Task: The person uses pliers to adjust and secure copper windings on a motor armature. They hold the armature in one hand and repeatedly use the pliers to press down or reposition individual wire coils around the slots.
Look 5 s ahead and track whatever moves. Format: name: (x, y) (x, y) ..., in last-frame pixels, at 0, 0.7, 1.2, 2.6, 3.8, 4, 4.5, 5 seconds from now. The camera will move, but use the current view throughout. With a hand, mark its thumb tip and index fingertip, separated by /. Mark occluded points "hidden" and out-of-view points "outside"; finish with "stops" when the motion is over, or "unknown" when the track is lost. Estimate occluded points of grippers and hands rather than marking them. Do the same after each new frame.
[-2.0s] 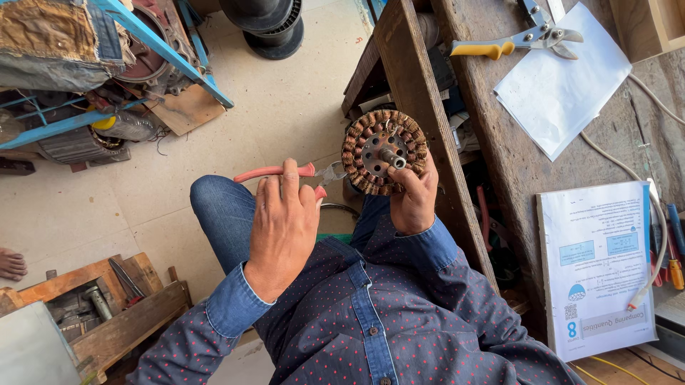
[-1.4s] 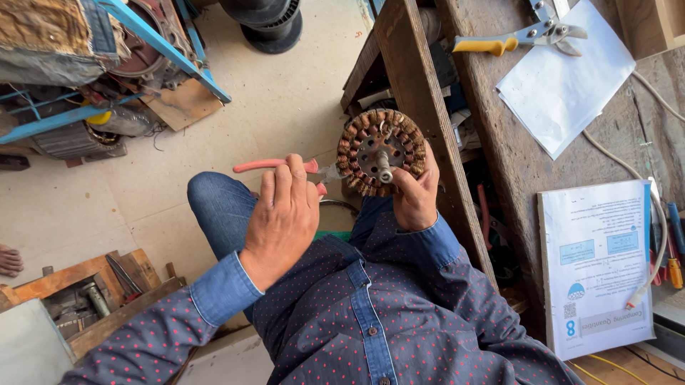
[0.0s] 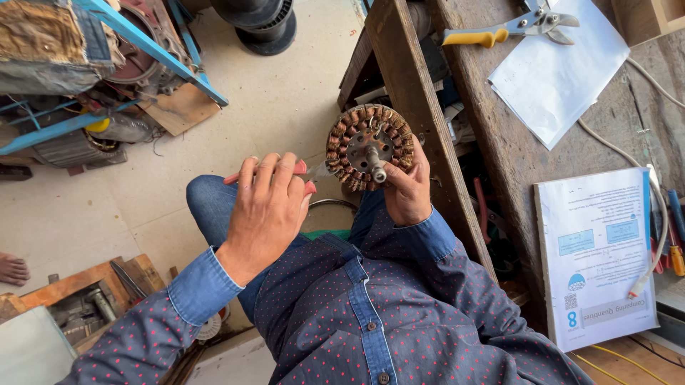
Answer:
round copper-wound motor armature: (370, 148) (366, 150) (362, 153) (362, 154) (358, 164) (357, 165) (347, 136) (309, 138)
red-handled pliers: (303, 175) (305, 181) (307, 191) (289, 176) (293, 181) (293, 189) (298, 186) (279, 189)
left hand: (309, 195)/(295, 184) (307, 186)/(290, 176) (315, 206)/(302, 203) (290, 195)/(276, 195) (292, 193)/(275, 178) (297, 201)/(286, 200) (311, 201)/(297, 198) (291, 198)/(280, 197)
right hand: (380, 160)/(388, 125) (377, 165)/(380, 130) (372, 168)/(377, 132) (378, 162)/(363, 146) (373, 177)/(368, 138) (373, 175)/(367, 139) (361, 162)/(347, 137) (323, 151)/(319, 140)

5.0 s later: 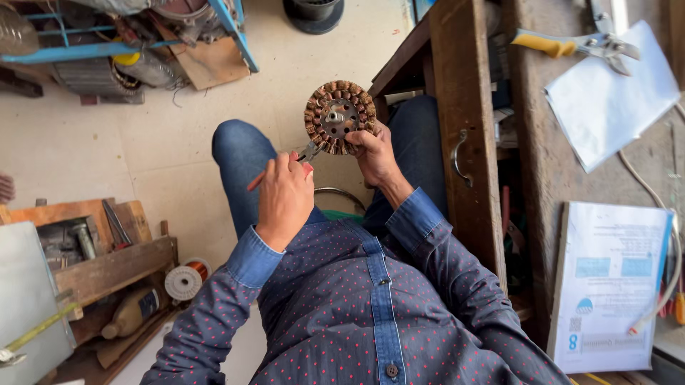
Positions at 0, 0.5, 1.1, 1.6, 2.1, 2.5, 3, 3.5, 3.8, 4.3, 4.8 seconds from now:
red-handled pliers: (300, 160) (287, 176) (293, 167) (301, 169) (292, 168) (295, 163) (299, 169) (296, 162) (295, 156) (299, 168) (280, 156)
left hand: (310, 172)/(299, 168) (300, 187)/(285, 188) (308, 180)/(293, 183) (313, 181)/(300, 177) (305, 181)/(292, 179) (308, 175)/(296, 176) (309, 179)/(297, 169) (297, 171)/(289, 165) (299, 162)/(289, 154) (308, 176)/(299, 175) (293, 174)/(279, 172)

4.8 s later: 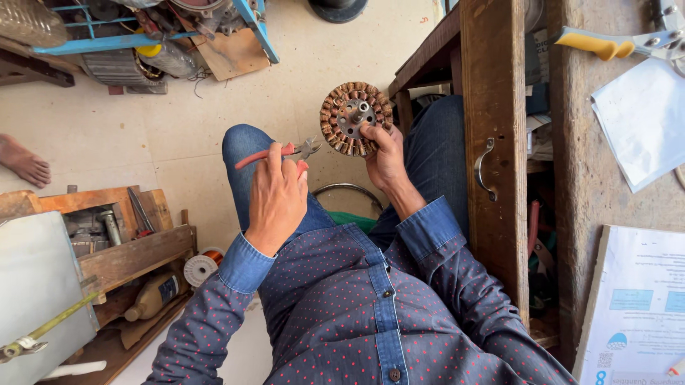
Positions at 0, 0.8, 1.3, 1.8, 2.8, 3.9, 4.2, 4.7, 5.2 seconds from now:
red-handled pliers: (294, 155) (300, 153) (305, 159) (301, 164) (304, 159) (305, 146) (307, 157) (288, 155) (294, 145)
left hand: (307, 174)/(292, 172) (312, 170)/(296, 169) (312, 172)/(304, 169) (311, 174)/(298, 170) (308, 172)/(297, 168) (313, 162)/(302, 156) (314, 168)/(302, 167) (296, 166)/(283, 166) (295, 165)/(282, 155)
right hand: (366, 127)/(362, 118) (366, 130)/(362, 119) (360, 138)/(357, 119) (359, 139)/(356, 126) (355, 139)/(355, 116) (368, 131)/(367, 116) (364, 134)/(364, 113) (372, 131)/(367, 119) (370, 135)/(367, 125)

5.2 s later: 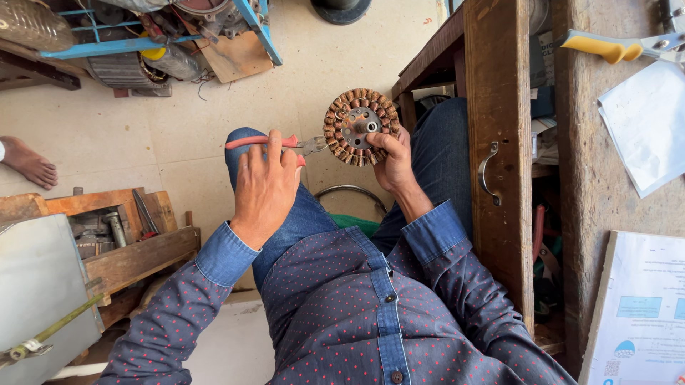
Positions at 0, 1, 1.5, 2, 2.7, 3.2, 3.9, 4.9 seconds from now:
red-handled pliers: (296, 149) (299, 149) (307, 153) (308, 152) (303, 150) (306, 144) (297, 160) (310, 153)
left hand: (298, 169)/(285, 158) (301, 162)/(286, 162) (309, 166)/(293, 167) (309, 165)/(294, 166) (305, 160)/(288, 149) (311, 159)/(296, 148) (303, 175)/(291, 172) (309, 161)/(301, 156)

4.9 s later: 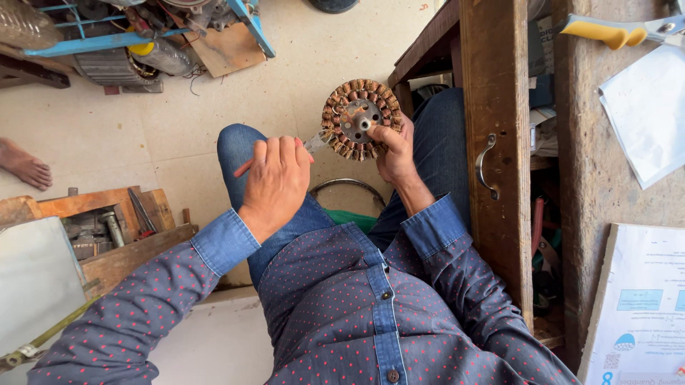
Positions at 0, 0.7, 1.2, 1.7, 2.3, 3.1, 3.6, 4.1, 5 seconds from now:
round copper-wound motor armature: (362, 119) (365, 116) (361, 120) (361, 121) (361, 117) (362, 117) (345, 134) (355, 134) (360, 114)
red-handled pliers: (304, 149) (291, 149) (301, 143) (300, 142) (299, 135) (309, 145) (297, 165) (346, 112) (342, 78)
left hand: (303, 156)/(295, 151) (295, 166)/(282, 161) (302, 155)/(289, 153) (302, 146)/(288, 149) (301, 139)/(291, 125) (323, 152)/(309, 154) (309, 166)/(293, 174) (352, 123)/(342, 109) (358, 93)/(333, 103)
right hand: (374, 129)/(370, 111) (378, 130)/(374, 110) (375, 131)/(369, 110) (375, 131)/(371, 111) (374, 126)/(373, 111) (379, 126)/(368, 109) (365, 141)/(359, 123) (364, 135)/(353, 120) (377, 117)/(362, 112)

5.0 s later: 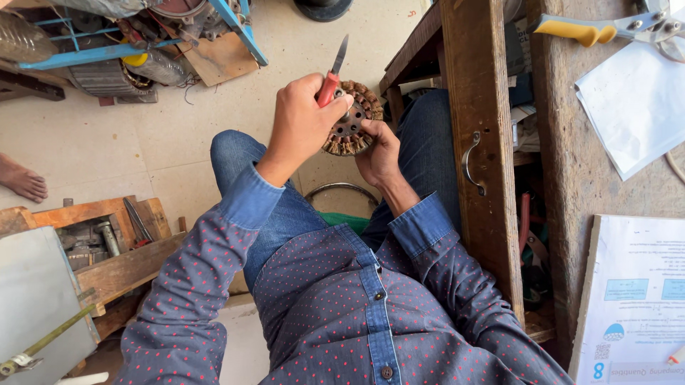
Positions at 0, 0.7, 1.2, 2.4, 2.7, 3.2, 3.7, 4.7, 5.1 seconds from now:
round copper-wound motor armature: (350, 118) (361, 115) (365, 114) stops
red-handled pliers: (331, 82) (276, 197) (307, 171) (312, 160) (314, 161) (315, 161) (319, 153) (317, 156) (319, 161)
left hand: (347, 96)/(323, 107) (284, 203)/(267, 216) (318, 190)/(302, 189) (319, 180)/(301, 183) (320, 182)/(302, 184) (324, 185)/(305, 182) (327, 173)/(309, 171) (319, 171)/(305, 178) (321, 173)/(305, 176)
right hand: (368, 120)/(353, 115) (386, 117)/(369, 103) (387, 121)/(375, 110) (387, 121)/(367, 100) (386, 123)/(370, 109) (389, 122)/(378, 121) (389, 127)/(385, 126) stops

